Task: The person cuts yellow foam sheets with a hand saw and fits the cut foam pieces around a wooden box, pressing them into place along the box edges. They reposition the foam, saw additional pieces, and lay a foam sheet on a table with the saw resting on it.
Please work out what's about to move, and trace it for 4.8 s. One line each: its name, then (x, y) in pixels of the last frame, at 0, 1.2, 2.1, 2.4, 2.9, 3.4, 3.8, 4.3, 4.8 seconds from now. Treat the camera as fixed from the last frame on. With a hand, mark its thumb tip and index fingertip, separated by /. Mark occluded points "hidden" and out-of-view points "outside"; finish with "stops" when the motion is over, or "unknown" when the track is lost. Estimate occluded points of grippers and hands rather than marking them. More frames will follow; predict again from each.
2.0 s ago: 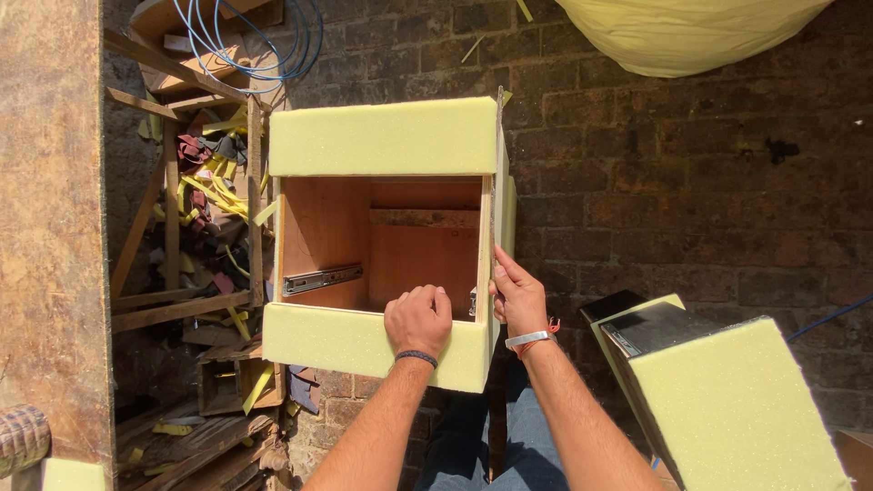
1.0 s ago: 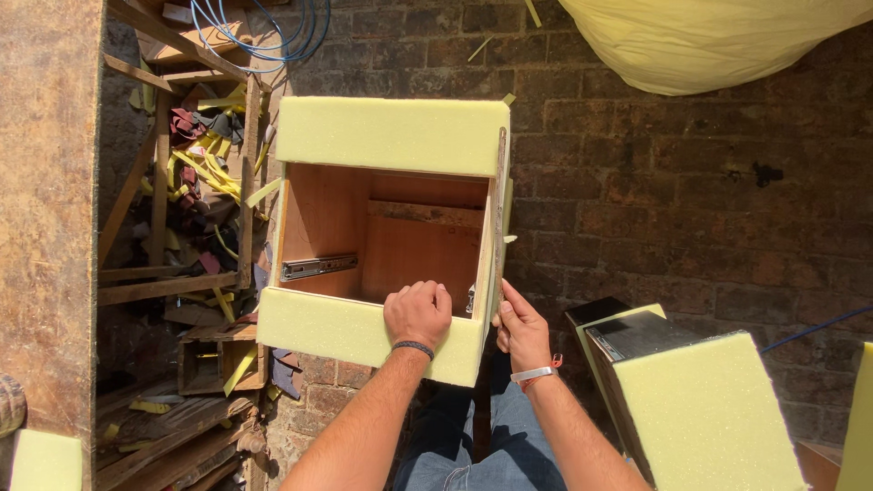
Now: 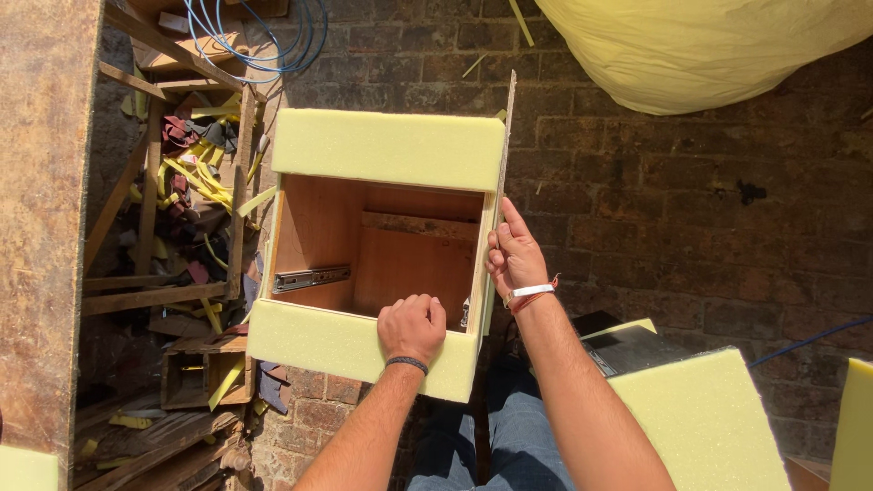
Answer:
metal saw blade: (503, 170) (502, 186) (576, 96) (548, 76) (572, 51) (588, 70) (549, 35) (574, 115) (576, 166)
left hand: (433, 299)/(429, 320) (434, 300)/(430, 321) (438, 296)/(433, 316) (438, 295)/(434, 318) (438, 292)/(434, 313) (438, 291)/(435, 313) (436, 291)/(434, 312) (438, 289)/(436, 308) (455, 314)/(450, 292)
right hand: (502, 224)/(501, 200) (496, 254)/(496, 227) (528, 176)/(525, 171) (504, 142)/(510, 145) (524, 124)/(526, 128) (534, 134)/(535, 140) (513, 120)/(516, 124) (524, 187)/(525, 191) (579, 207)/(571, 212)

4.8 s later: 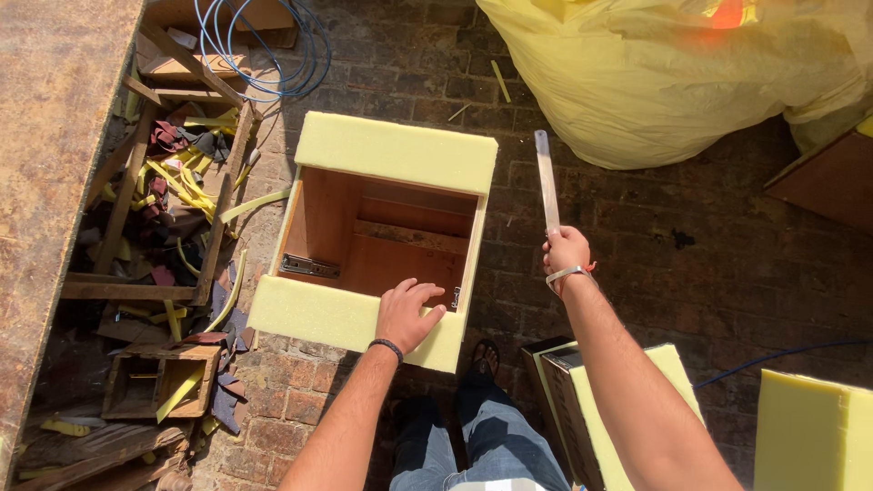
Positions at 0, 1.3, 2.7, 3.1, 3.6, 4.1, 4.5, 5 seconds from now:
metal saw blade: (548, 194) (268, 290) (229, 291) (271, 307) (304, 347) (331, 381) (378, 377) (538, 403)
left hand: (443, 309)/(438, 292) (237, 403)/(255, 387) (257, 338)/(265, 334) (308, 304)/(310, 311) (317, 326)/(315, 318) (308, 329)/(309, 329) (291, 321)/(294, 323) (383, 357)/(381, 374)
right hand: (549, 227)/(543, 232) (320, 329)/(315, 324) (259, 283)/(256, 270) (300, 313)/(300, 297) (325, 382)/(339, 364) (359, 439)/(376, 419) (418, 436)/(429, 416) (569, 476)/(570, 465)

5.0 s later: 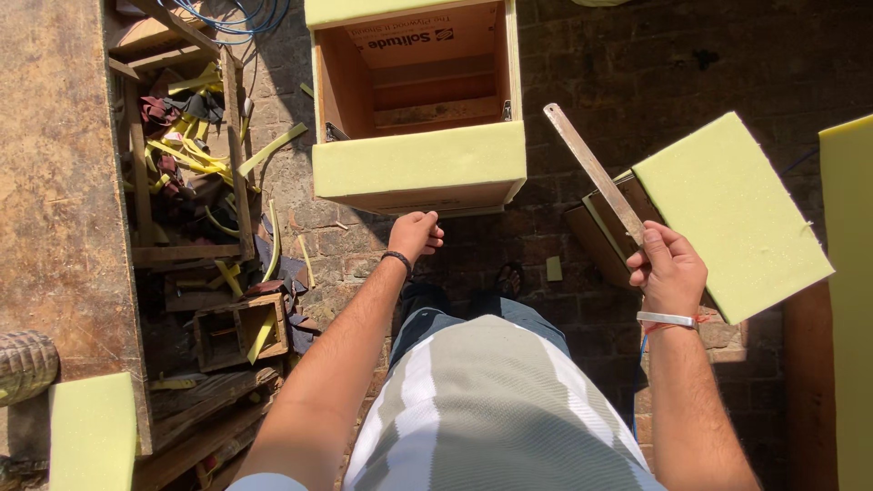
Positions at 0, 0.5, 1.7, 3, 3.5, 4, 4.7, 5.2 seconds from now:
metal saw blade: (600, 180) (655, 194) (312, 171) (41, 472) outside outside outside outside
left hand: (434, 210)/(436, 227) (477, 221)/(468, 221) (212, 315)/(247, 299) unknown
right hand: (648, 230)/(645, 226) (680, 246)/(665, 245) (394, 209)/(413, 225) (103, 431)/(116, 427) outside outside outside outside

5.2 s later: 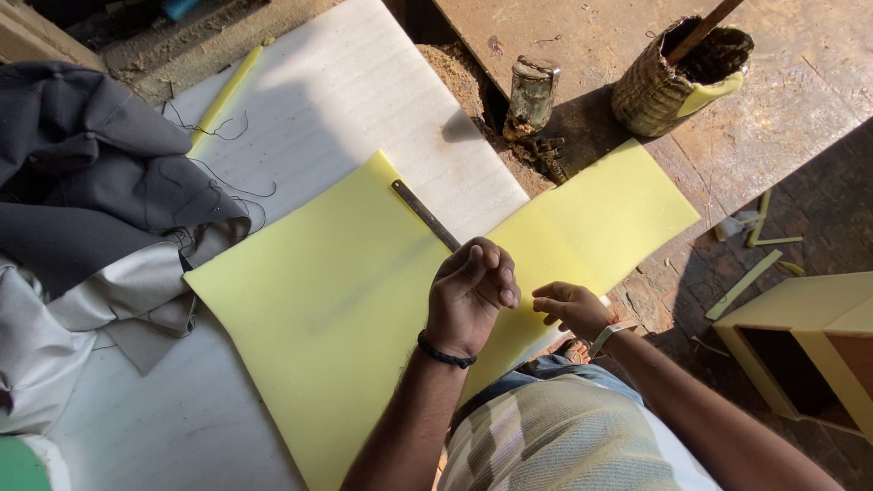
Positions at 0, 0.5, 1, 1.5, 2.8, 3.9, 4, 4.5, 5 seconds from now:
open wooden box with yellow foam edging, marked Solitude: (818, 348) (818, 348) (818, 348) (818, 348) outside outside outside outside outside
left hand: (474, 246)/(490, 264) (726, 341)/(718, 363) outside outside outside outside outside outside outside
right hand: (537, 302)/(535, 296) (689, 374)/(675, 365) outside outside outside outside outside outside outside

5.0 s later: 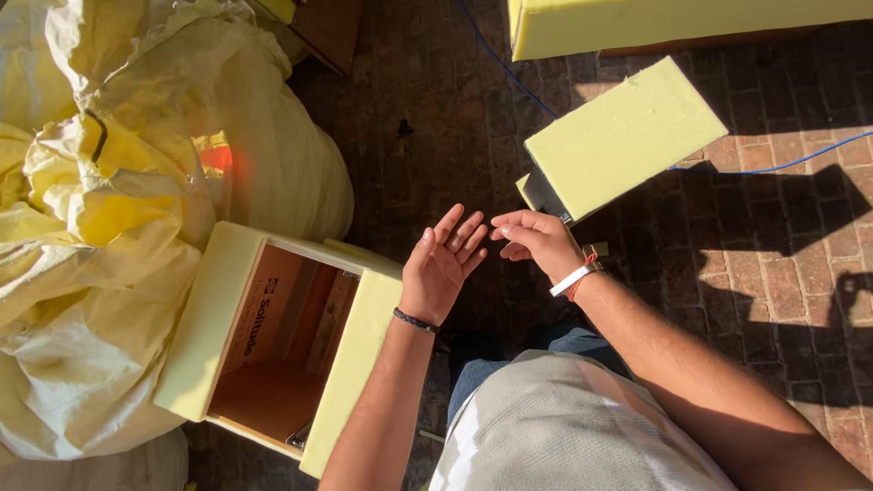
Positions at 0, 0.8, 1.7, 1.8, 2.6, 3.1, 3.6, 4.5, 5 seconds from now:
wooden box with solid yellow foam top, marked Hanger: (625, 139) (625, 139) (597, 116) (589, 122) (501, 143) (446, 164) (444, 162) (367, 179) (356, 188)
left hand: (428, 229)/(461, 207) (717, 161)/(723, 144) (633, 76)/(612, 78) (625, 102)/(602, 101) (567, 196)/(551, 189) (513, 210)/(500, 206) (503, 242)/(499, 222) (506, 301)/(498, 291) (481, 301)/(474, 294)
right hand: (508, 229)/(496, 225) (698, 139)/(675, 163) (592, 110)/(582, 119) (589, 135)/(575, 133) (550, 172)/(524, 164) (504, 174)/(490, 179) (502, 156)/(476, 164) (426, 220)/(395, 210) (417, 226)/(394, 226)

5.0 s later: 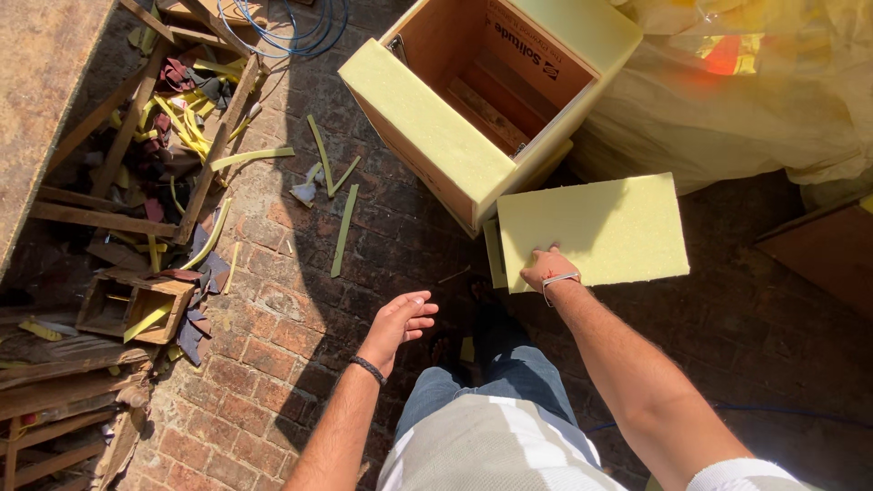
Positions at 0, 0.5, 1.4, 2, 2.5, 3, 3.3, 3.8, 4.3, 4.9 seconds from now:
wooden box with solid yellow foam top, marked Hanger: (592, 232) (592, 229) (571, 224) (571, 224) hidden hidden hidden hidden hidden hidden
left hand: (416, 299)/(428, 294) (412, 326)/(423, 319) (412, 263)/(427, 251) (221, 344)/(216, 304) (78, 424)/(62, 390) outside outside outside outside outside
right hand: (526, 270)/(539, 247) (554, 270)/(574, 242) (501, 256)/(500, 251) (236, 285)/(224, 310) (69, 359)/(93, 377) outside outside outside outside outside

